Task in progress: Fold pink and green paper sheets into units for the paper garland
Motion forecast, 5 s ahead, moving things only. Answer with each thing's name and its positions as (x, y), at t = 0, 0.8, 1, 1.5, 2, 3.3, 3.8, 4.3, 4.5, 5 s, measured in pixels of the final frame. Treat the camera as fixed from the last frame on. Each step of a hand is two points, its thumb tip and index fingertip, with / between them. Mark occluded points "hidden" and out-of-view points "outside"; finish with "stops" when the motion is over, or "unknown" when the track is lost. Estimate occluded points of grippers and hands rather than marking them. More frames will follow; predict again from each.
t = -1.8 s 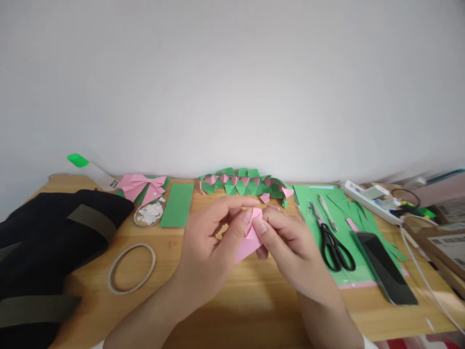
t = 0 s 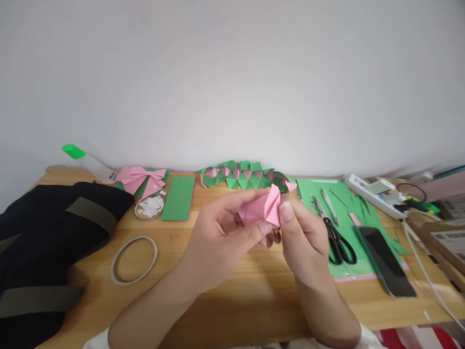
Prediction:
pink folded paper unit: (262, 208) (263, 215) (264, 225) (269, 235) (257, 219) (270, 206) (270, 216) (267, 223) (266, 231) (276, 222)
left hand: (276, 223)/(280, 191) (273, 226)/(280, 196) (267, 221)/(292, 206) (274, 227)/(284, 193) (259, 206)/(254, 186) (265, 215)/(280, 193) (259, 212)/(270, 216) (260, 214)/(261, 230) (258, 216)/(258, 240) (272, 219)/(264, 247)
right hand: (277, 207)/(270, 236) (272, 214)/(284, 246) (275, 216)/(285, 245) (285, 213)/(290, 247) (260, 225)/(273, 241) (276, 216)/(270, 205) (268, 216)/(274, 210) (258, 230)/(283, 245) (257, 239)/(277, 254) (270, 229)/(285, 247)

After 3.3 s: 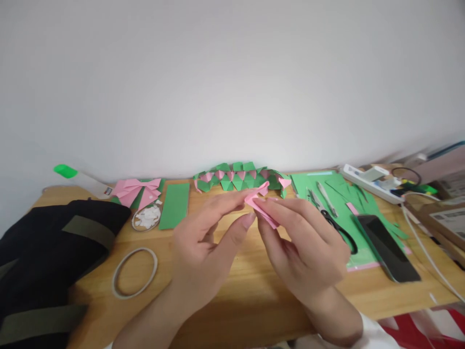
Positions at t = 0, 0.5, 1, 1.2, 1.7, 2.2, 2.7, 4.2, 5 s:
pink folded paper unit: (261, 206) (262, 216) (259, 222) (258, 231) (267, 221) (265, 226) (240, 274) (251, 192) (251, 192)
thin tape roll: (135, 272) (135, 272) (135, 272) (135, 272) (135, 272) (135, 272) (135, 272) (137, 277) (138, 263)
left hand: (250, 216)/(260, 194) (245, 214)/(255, 217) (247, 215)/(249, 231) (244, 218)/(245, 241) (256, 219)/(251, 248) (254, 223)/(236, 267) (245, 248)/(228, 292) (141, 299)/(148, 295) (141, 280)/(145, 283)
right hand: (262, 215)/(253, 206) (255, 216)/(259, 210) (246, 232)/(271, 243) (245, 241)/(265, 254) (255, 230)/(271, 246) (254, 235)/(272, 255) (236, 287)/(239, 300) (237, 251)/(239, 242) unknown

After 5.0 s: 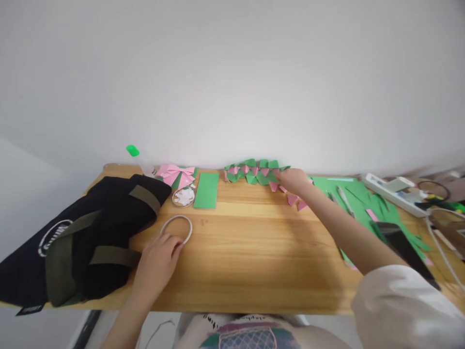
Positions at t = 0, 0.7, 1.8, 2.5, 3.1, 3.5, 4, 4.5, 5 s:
pink folded paper unit: (274, 186) (280, 191) (283, 192) stops
green paper sheet: (207, 190) (207, 190) (207, 190) (240, 224) (301, 213) (298, 217) (283, 207) (272, 210) (273, 221)
green paper sheet: hidden hidden hidden hidden hidden hidden (291, 229) (229, 206) (208, 199)
left hand: (179, 243)/(181, 248) (201, 210)/(199, 203) (205, 203)/(209, 206) (265, 235)/(268, 199) (292, 228)/(297, 179) (287, 232)/(303, 182) (309, 237)/(293, 198) unknown

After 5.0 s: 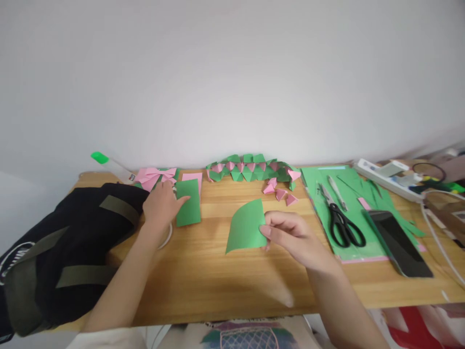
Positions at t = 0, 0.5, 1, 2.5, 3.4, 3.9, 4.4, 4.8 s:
green paper sheet: (246, 228) (255, 224) (248, 170) (246, 191) (244, 208) (242, 204) (243, 201) (245, 206)
green paper sheet: (188, 203) (181, 192) stops
left hand: (192, 195)/(183, 187) (242, 202)/(253, 188) (222, 153)/(225, 168) (241, 182)/(231, 159) (236, 186)/(232, 175) (236, 187)/(234, 174) (241, 187)/(236, 175) (234, 182)/(231, 183)
right hand: (257, 226)/(269, 246) (240, 222)/(246, 234) (281, 177)/(296, 149) (273, 179)/(271, 183) (268, 198)/(274, 214) (268, 195)/(273, 213) (268, 188)/(275, 209) (270, 185)/(279, 206)

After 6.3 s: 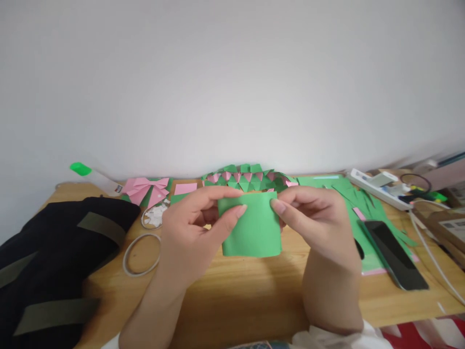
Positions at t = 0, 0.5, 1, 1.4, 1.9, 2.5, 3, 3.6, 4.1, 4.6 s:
green paper sheet: (251, 225) (251, 227) (250, 216) (251, 216) (240, 212) (233, 207) (242, 209) (251, 230) (251, 226) (258, 226)
left hand: (240, 205)/(240, 197) (240, 206)/(240, 198) (234, 200)/(223, 193) (235, 200)/(219, 173) (228, 192)/(225, 193) (244, 210)/(238, 205) (226, 195)/(226, 195) (248, 213)/(256, 222) (244, 213)/(250, 219) (231, 209)/(240, 213)
right hand: (271, 201)/(279, 225) (269, 204)/(273, 214) (272, 209)/(281, 225) (274, 208)/(281, 223) (261, 215)/(271, 233) (260, 216)/(269, 232) (260, 220)/(272, 236) (261, 215)/(259, 223) (268, 214)/(266, 221) (281, 210)/(283, 220)

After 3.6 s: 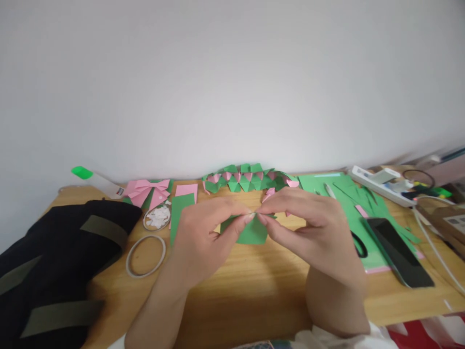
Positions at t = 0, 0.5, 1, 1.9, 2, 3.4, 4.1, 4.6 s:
green paper sheet: (251, 230) (250, 226) (258, 225) (266, 208) (266, 206) (261, 224) (274, 263) (268, 260)
left hand: (248, 212)/(256, 222) (244, 213)/(250, 219) (231, 209)/(239, 213) (253, 232)/(241, 180) (253, 234)/(240, 177) (250, 207)/(252, 211) (232, 226)/(263, 242) (262, 250)/(261, 232)
right hand: (261, 214)/(258, 222) (267, 214)/(266, 220) (281, 209)/(283, 219) (280, 181)/(284, 186) (280, 178)/(283, 185) (262, 202)/(263, 213) (288, 210)/(273, 232) (289, 210)/(270, 219)

